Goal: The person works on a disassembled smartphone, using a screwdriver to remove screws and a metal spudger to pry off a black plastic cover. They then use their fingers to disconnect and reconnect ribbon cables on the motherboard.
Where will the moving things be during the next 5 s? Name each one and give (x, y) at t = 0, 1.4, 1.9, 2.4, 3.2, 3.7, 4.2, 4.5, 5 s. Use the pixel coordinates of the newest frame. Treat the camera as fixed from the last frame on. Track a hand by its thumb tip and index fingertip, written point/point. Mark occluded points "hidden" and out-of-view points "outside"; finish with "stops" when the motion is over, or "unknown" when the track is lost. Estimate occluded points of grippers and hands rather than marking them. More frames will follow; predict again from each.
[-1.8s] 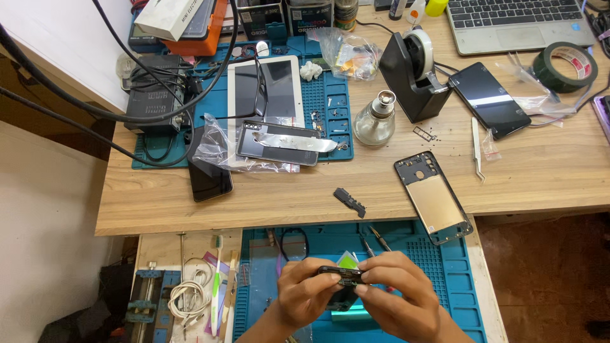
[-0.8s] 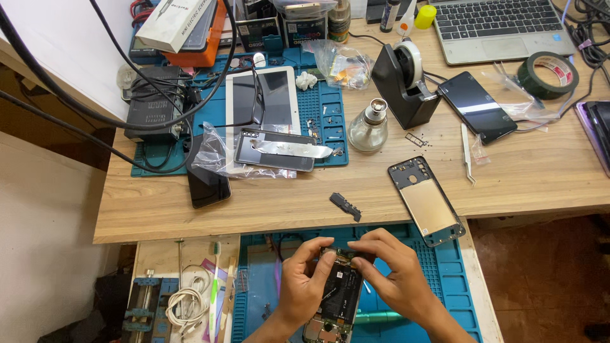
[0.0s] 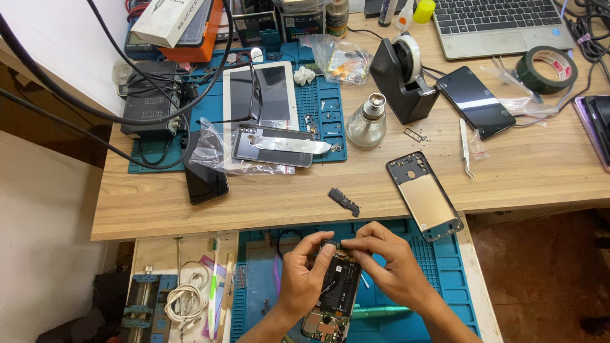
opened smartphone with exposed internals: (334, 296) (345, 289) (348, 289) (344, 284) (336, 292) (338, 292) (334, 293) (334, 294) (339, 293)
left hand: (331, 248)/(335, 236) (339, 282)/(340, 271) (344, 291)/(344, 279) (334, 285)/(333, 275) (322, 253)/(327, 239) (324, 253)/(332, 241) (326, 251)/(325, 234) (326, 251)/(326, 240) (333, 261)/(332, 248)
right hand: (354, 250)/(341, 244) (351, 280)/(348, 275) (355, 292)/(350, 283) (359, 293)/(355, 265) (359, 249)/(348, 238) (359, 250)/(349, 240) (355, 253)/(349, 239) (355, 256)/(350, 242) (353, 259)/(348, 247)

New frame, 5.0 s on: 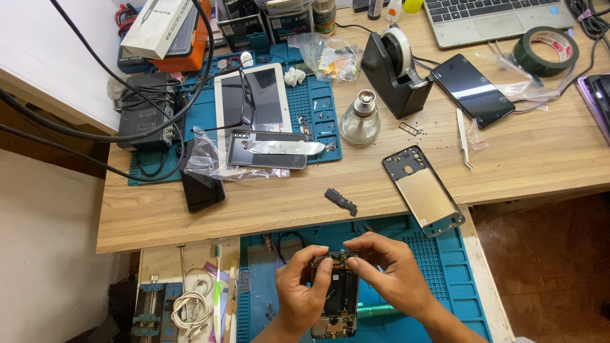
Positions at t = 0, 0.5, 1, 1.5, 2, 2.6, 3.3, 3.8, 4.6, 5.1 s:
left hand: (329, 263)/(328, 250) (330, 283)/(329, 272) (335, 300)/(334, 293) (336, 306)/(329, 278) (325, 260)/(324, 255) (330, 261)/(327, 255) (331, 258)/(329, 254) stops
right hand: (350, 260)/(344, 248) (350, 284)/(346, 274) (353, 303)/(351, 291) (354, 297)/(352, 287) (362, 252)/(342, 252) (345, 263)/(346, 262) (347, 262)/(340, 254) (347, 265)/(341, 262) (348, 266)/(343, 263) (349, 261)/(340, 257)

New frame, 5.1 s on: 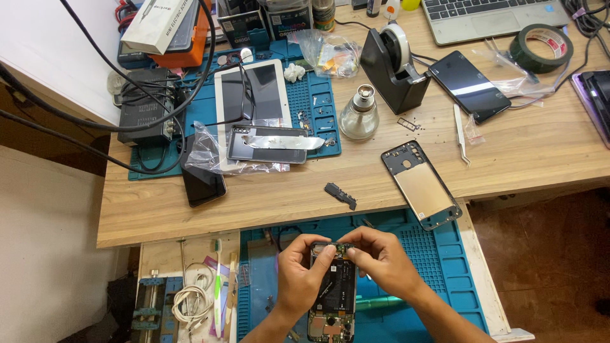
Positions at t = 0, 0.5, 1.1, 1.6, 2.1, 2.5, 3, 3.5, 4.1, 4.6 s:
opened smartphone with exposed internals: (333, 293) (333, 293) (335, 286) (335, 282) (333, 279) (320, 275) (318, 275) (326, 277) stops
small black plastic cover piece: (339, 195) (339, 195) (339, 195) (339, 195) (339, 195) (339, 195) (342, 198) (329, 225) (332, 230) (332, 230)
left hand: (332, 248)/(331, 244) (333, 248)/(332, 244) (317, 241)/(332, 243) (329, 251)/(338, 247) (337, 249)/(342, 241) (321, 244)/(329, 235) (319, 245)/(326, 235) (332, 248)/(337, 243) (333, 249)/(338, 240) (320, 234)/(332, 243)
right hand: (348, 252)/(339, 249) (346, 251)/(340, 251) (352, 246)/(345, 238) (352, 241)/(345, 236) (349, 240)/(342, 232) (355, 212)/(352, 196) (348, 201)/(349, 198) (347, 230)/(343, 228) stops

